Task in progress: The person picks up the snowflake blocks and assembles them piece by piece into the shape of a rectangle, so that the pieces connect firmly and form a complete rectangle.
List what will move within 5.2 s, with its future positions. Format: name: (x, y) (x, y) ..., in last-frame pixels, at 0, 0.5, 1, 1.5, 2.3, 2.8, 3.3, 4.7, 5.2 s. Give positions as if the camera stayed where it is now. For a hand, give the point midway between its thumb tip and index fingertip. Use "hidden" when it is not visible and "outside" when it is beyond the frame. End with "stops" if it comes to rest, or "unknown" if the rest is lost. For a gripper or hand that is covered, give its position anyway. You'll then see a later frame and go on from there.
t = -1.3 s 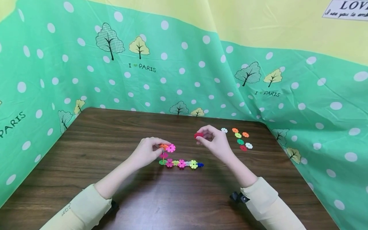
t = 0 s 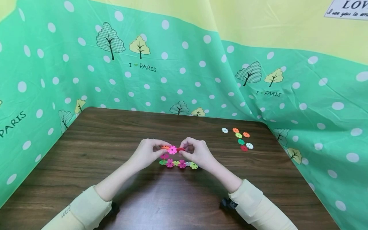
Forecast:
right hand: (186, 152) (185, 152) (186, 151) (189, 152) (231, 137) (248, 140) (251, 147) (249, 148) (249, 150)

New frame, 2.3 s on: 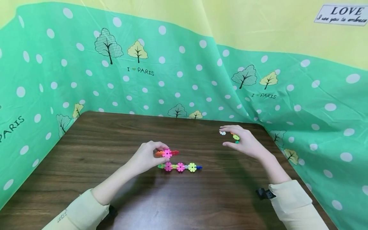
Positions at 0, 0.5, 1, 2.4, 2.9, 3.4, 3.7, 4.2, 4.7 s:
coral red snowflake block: (241, 150) (241, 150) (241, 150) (240, 149) (240, 149) (241, 148) (239, 143) (231, 134) (222, 129)
right hand: (228, 138) (245, 142) (248, 149) (247, 150) (246, 151) (248, 151) (244, 146) (236, 137) (228, 132)

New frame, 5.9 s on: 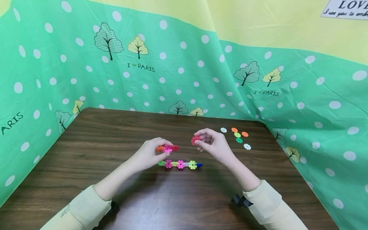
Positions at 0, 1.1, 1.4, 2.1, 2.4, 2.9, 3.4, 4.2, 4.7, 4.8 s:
coral red snowflake block: (196, 140) (182, 151) (181, 152) stops
right hand: (201, 140) (186, 150) (185, 151) (186, 151) (192, 149) (214, 136) (236, 132) (256, 141) (255, 145) (254, 145)

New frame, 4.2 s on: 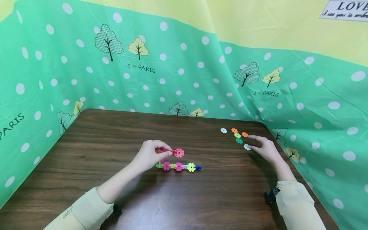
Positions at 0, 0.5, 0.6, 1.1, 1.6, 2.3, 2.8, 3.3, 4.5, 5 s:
white snowflake block: (247, 147) (247, 147) (247, 147) (247, 147) (247, 148) (242, 138) (228, 132) (212, 135) (186, 150) (185, 151)
right hand: (256, 142) (255, 146) (254, 146) (253, 147) (253, 148) (245, 138) (233, 132) (217, 137) (190, 154) (189, 155)

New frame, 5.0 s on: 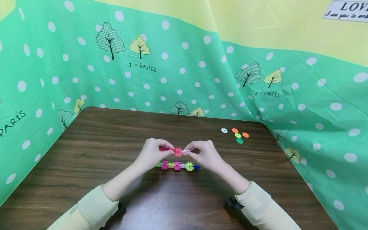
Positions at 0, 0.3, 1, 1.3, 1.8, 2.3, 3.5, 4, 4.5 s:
right hand: (190, 154) (189, 155) (190, 153) (196, 148) (218, 134) (234, 131) (245, 142) stops

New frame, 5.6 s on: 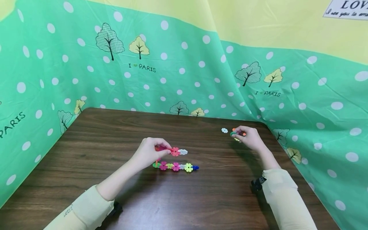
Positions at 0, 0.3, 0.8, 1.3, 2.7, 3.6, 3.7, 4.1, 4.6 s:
green snowflake block: (233, 134) (231, 131) (222, 132) (209, 140) (191, 151) (189, 152) stops
left hand: (176, 152) (176, 152) (176, 152) (176, 152) (179, 153) (187, 153) stops
right hand: (239, 135) (237, 134) (228, 134) (214, 140) (195, 150) (193, 151) stops

